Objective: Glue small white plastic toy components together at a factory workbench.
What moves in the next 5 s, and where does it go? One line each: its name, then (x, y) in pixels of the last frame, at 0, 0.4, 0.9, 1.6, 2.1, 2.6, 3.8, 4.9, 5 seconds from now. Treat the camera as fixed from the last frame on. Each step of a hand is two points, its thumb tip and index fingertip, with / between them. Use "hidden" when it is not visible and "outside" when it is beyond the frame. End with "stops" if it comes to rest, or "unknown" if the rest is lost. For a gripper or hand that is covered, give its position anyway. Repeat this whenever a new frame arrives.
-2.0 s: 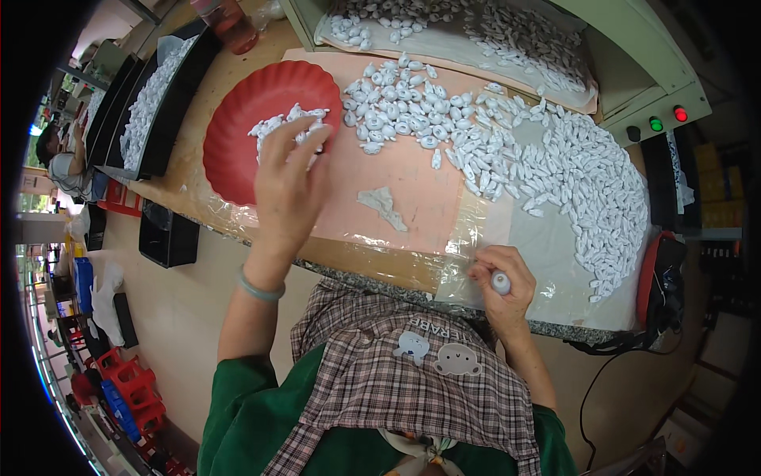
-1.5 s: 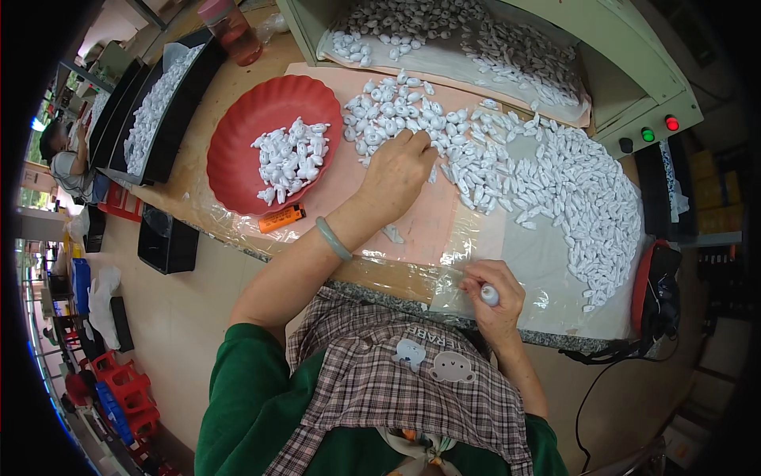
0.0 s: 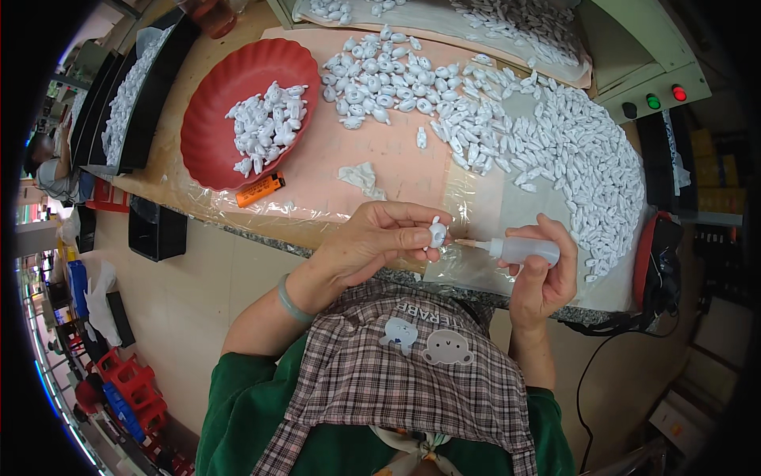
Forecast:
translucent glue bottle: (521, 250) (515, 256) (513, 256) (503, 271) (499, 270) (542, 219) (480, 241) (476, 297) (475, 298)
rounded white toy part: (436, 233) (437, 234) (439, 240) (432, 235) (430, 229) (425, 226) (430, 231) (428, 274) (428, 275)
elongated white toy part: hidden hidden hidden hidden hidden hidden (444, 236) (441, 276) (441, 277)
left hand: (423, 234)/(442, 218) (424, 234)/(443, 218) (426, 238)/(445, 224) (427, 236)/(435, 225) (425, 232)/(433, 218) (418, 230)/(426, 215) (428, 243)/(435, 219) (424, 283)/(436, 263) (425, 284)/(436, 264)
right hand: (535, 259)/(542, 216) (523, 268)/(534, 223) (521, 270)/(531, 228) (496, 288)/(522, 251) (489, 283)/(516, 247) (525, 218)/(542, 198) (449, 237)/(451, 232) (439, 278)/(447, 269) (439, 279)/(447, 270)

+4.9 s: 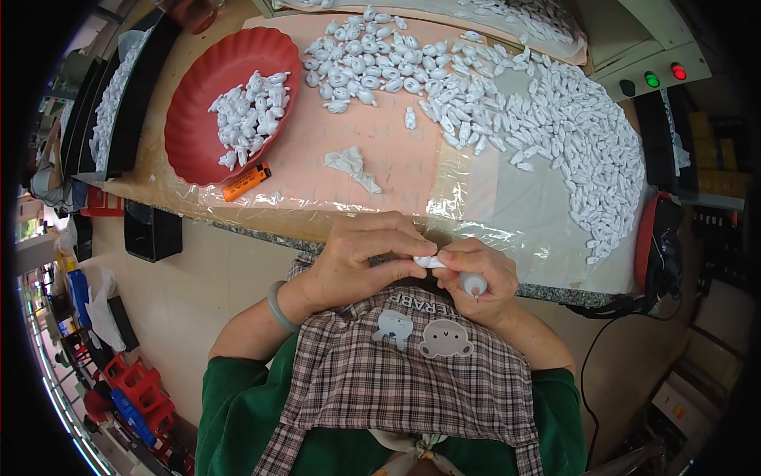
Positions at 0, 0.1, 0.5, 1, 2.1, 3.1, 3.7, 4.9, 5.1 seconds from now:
translucent glue bottle: (473, 283) (473, 285) (473, 287) (473, 279) (484, 228) (484, 229) (499, 219) (515, 240) (513, 241)
rounded white toy part: (422, 261) (422, 262) (422, 265) (423, 258) (372, 196) hidden hidden hidden hidden
elongated white toy part: (436, 262) (436, 263) (436, 266) (437, 259) (379, 182) hidden hidden hidden hidden
rounded white toy part: (366, 96) (366, 96) (366, 96) (366, 96) (366, 96) hidden (420, 192) (426, 214) (427, 216)
left hand: (418, 270)/(430, 248) (420, 271)/(430, 250) (421, 273)/(432, 253) (419, 267)/(430, 248) (350, 185)/(381, 170) (363, 102)/(375, 91) (407, 195)/(427, 178) (411, 213)/(433, 202) (411, 216)/(434, 204)
right hand: (434, 264)/(442, 254) (434, 265)/(442, 256) (435, 268)/(443, 257) (436, 261)/(443, 252) (453, 221)/(454, 204) (455, 223)/(457, 208) (494, 220)/(497, 195) (521, 256)/(533, 208) (520, 256)/(530, 209)

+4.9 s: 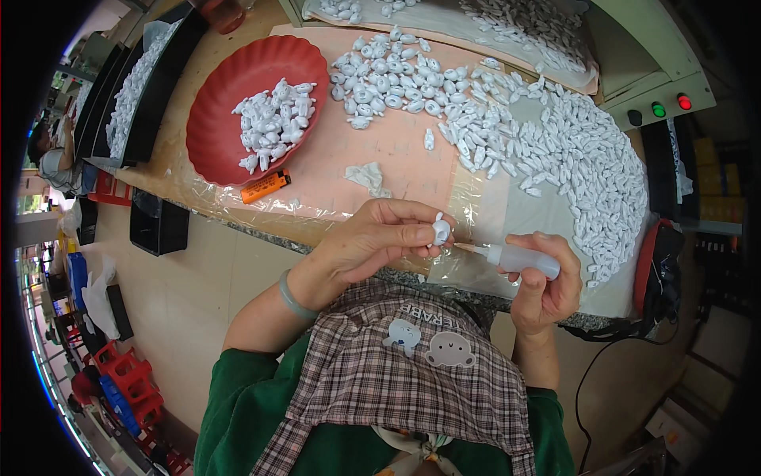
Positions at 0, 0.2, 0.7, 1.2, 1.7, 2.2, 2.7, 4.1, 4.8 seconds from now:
translucent glue bottle: (522, 259) (520, 260) (521, 265) (514, 275) (511, 273) (510, 273) (506, 273) (516, 187) (490, 259)
elongated white toy part: hidden hidden hidden hidden hidden hidden hidden (491, 194) (451, 233)
left hand: (427, 229)/(447, 220) (427, 232)/(447, 223) (432, 237)/(450, 232) (431, 234)/(446, 233) (428, 233)/(447, 230) (428, 232)/(444, 228) (426, 227)/(441, 222) (417, 228)/(433, 218) (434, 243)/(443, 217)
right hand: (527, 275)/(540, 231) (526, 275)/(537, 231) (522, 282)/(538, 239) (508, 302)/(532, 253) (503, 297)/(532, 253) (495, 293)/(529, 253) (487, 295)/(522, 253) (494, 187)/(501, 173) (459, 237)/(461, 230)

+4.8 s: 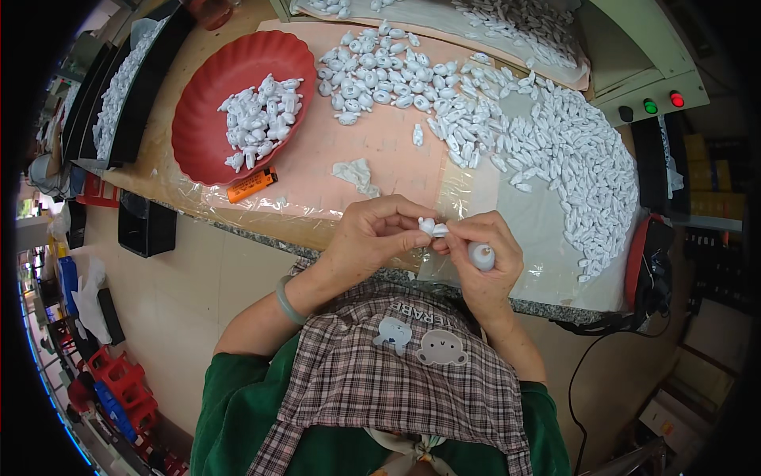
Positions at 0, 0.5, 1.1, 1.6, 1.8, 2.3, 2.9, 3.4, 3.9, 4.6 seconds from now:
translucent glue bottle: (482, 256) (477, 276) (467, 292) (463, 299) (463, 299) (461, 297) (453, 306) (462, 275) (475, 263) (466, 261)
rounded white toy part: (427, 226) (425, 255) (423, 271) (420, 277) (420, 277) (419, 275) (421, 271) (418, 247) (404, 226) (388, 214)
elongated white toy part: (441, 230) (437, 257) (434, 274) (431, 280) (431, 280) (430, 278) (430, 274) (433, 252) (417, 237) (383, 201)
left hand: (424, 240)/(433, 213) (420, 268)/(434, 244) (420, 286)/(429, 263) (415, 292)/(425, 269) (415, 290)/(424, 270) (416, 289)/(425, 268) (417, 277)/(432, 260) (412, 257)/(425, 236) (401, 238)/(412, 213) (368, 209)/(390, 193)
right hand: (449, 234)/(451, 227) (440, 260)/(446, 250) (431, 277)/(437, 267) (430, 281)/(435, 272) (429, 281)/(435, 272) (428, 281)/(434, 271) (429, 279)/(437, 270) (428, 264)/(441, 241) (444, 251)/(453, 231) (441, 251)/(446, 234)

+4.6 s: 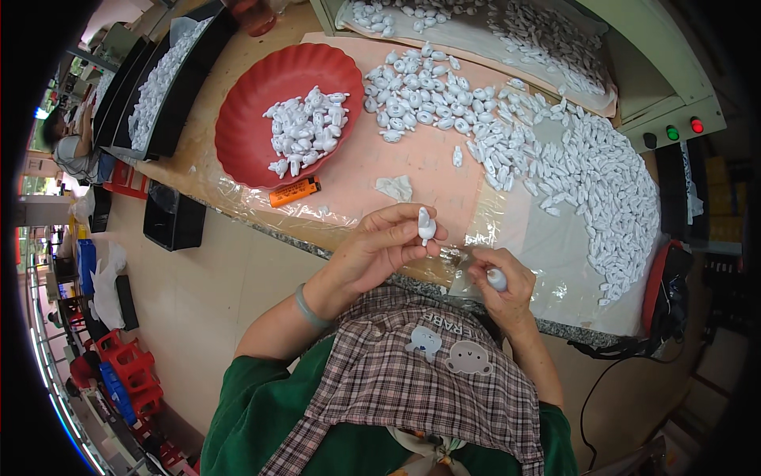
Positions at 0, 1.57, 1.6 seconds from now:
left hand: (409, 223)/(430, 210) (388, 150)/(396, 131) (389, 150)/(395, 132)

